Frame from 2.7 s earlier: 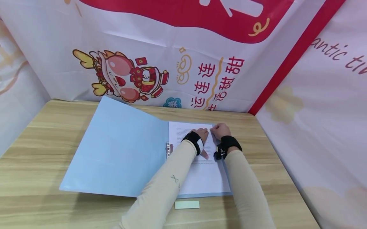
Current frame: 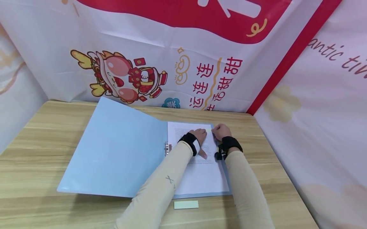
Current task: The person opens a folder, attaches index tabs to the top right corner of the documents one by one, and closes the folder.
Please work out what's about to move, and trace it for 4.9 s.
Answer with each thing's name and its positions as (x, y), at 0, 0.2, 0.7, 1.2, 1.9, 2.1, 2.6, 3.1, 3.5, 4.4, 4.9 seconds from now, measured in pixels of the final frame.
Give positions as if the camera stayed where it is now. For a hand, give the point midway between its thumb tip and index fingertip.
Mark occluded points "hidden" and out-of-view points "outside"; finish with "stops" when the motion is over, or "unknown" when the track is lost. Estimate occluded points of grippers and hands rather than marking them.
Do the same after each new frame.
printed white sheet: (199, 165) (199, 165) (199, 165) (199, 165) (199, 165) (199, 165) (199, 165) (199, 165) (199, 165) (196, 152) (194, 153)
left hand: (204, 144) (204, 144) (203, 148) (208, 152) (205, 173) (202, 172) (204, 173) (203, 173) (204, 173) (211, 181) (205, 172)
right hand: (211, 131) (211, 132) (210, 131) (215, 133) (217, 158) (217, 162) (218, 163) (219, 164) (218, 166) (216, 160) (220, 152)

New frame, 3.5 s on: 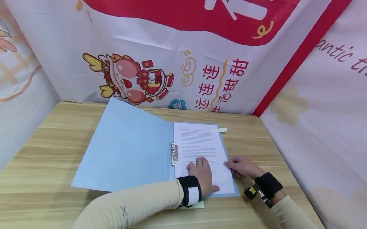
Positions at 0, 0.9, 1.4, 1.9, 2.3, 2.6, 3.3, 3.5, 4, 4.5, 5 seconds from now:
printed white sheet: (201, 153) (203, 152) (203, 153) (202, 146) (196, 152) (183, 146) (160, 152) (159, 155) (158, 157) stops
left hand: (210, 174) (217, 181) (210, 172) (202, 154) (180, 151) (163, 155) (139, 175) (136, 177) (133, 181) (138, 186) (138, 189)
right hand: (224, 167) (221, 161) (226, 153) (214, 145) (201, 139) (186, 136) (157, 144) (155, 148) (154, 153) stops

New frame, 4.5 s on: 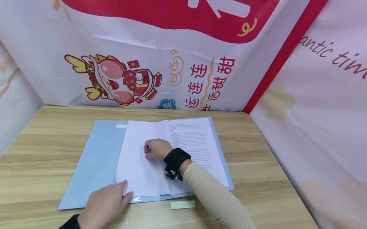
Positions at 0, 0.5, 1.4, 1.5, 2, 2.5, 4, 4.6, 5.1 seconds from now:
left hand: (127, 189) (127, 192) (139, 185) (143, 185) (158, 188) (166, 201) (157, 192) (157, 191) (158, 185)
right hand: (144, 155) (144, 156) (141, 154) (143, 155) (164, 163) (182, 188) (188, 210) (189, 209) (188, 201)

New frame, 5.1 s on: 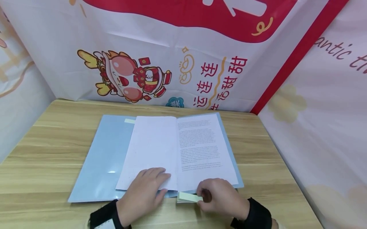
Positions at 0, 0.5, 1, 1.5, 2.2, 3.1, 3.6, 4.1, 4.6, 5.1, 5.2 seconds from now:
pale green sticky tab pad: (190, 198) (183, 198) (184, 198) (185, 189) (182, 176) (183, 183) (184, 182) (185, 178) stops
left hand: (166, 183) (178, 190) (177, 196) (178, 192) (179, 182) (174, 171) (172, 178) stops
right hand: (196, 201) (191, 194) (191, 192) (193, 181) (185, 186) (188, 190) (191, 181) (186, 178) (186, 179) (188, 181) (190, 181)

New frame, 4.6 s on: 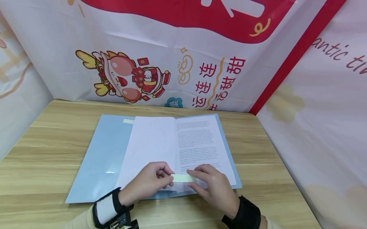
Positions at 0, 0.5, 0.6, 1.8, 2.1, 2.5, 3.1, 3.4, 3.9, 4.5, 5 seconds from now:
pale green index tab: hidden hidden hidden (187, 178) (185, 186) (186, 188) (188, 188) (189, 189) (193, 189) (194, 188) (197, 183)
pale green sticky tab pad: (183, 178) (183, 178) (182, 178) (180, 179) (177, 188) (179, 190) (181, 190) (182, 193) (182, 194) (179, 191) (173, 192)
left hand: (172, 177) (172, 176) (172, 176) (175, 178) (178, 183) (175, 186) (171, 190) (170, 193) (171, 194) (168, 192) (165, 189)
right hand: (185, 179) (187, 181) (189, 181) (189, 179) (188, 184) (189, 186) (191, 185) (193, 186) (196, 183) (199, 181) (200, 180)

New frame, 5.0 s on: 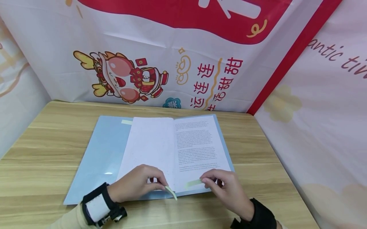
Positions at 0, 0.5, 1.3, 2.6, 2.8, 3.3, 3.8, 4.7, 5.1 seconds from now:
pale green index tab: (195, 183) (198, 176) (200, 169) (219, 134) (221, 127) (221, 119) (219, 120) (215, 126) (215, 128)
pale green sticky tab pad: (171, 192) (175, 197) (177, 205) (170, 212) stops
left hand: (164, 189) (166, 196) (170, 212) (181, 164) (191, 147) (207, 123) (210, 126) (207, 134) (208, 137)
right hand: (199, 180) (201, 174) (205, 167) (222, 132) (224, 124) (223, 116) (221, 117) (218, 124) (216, 126)

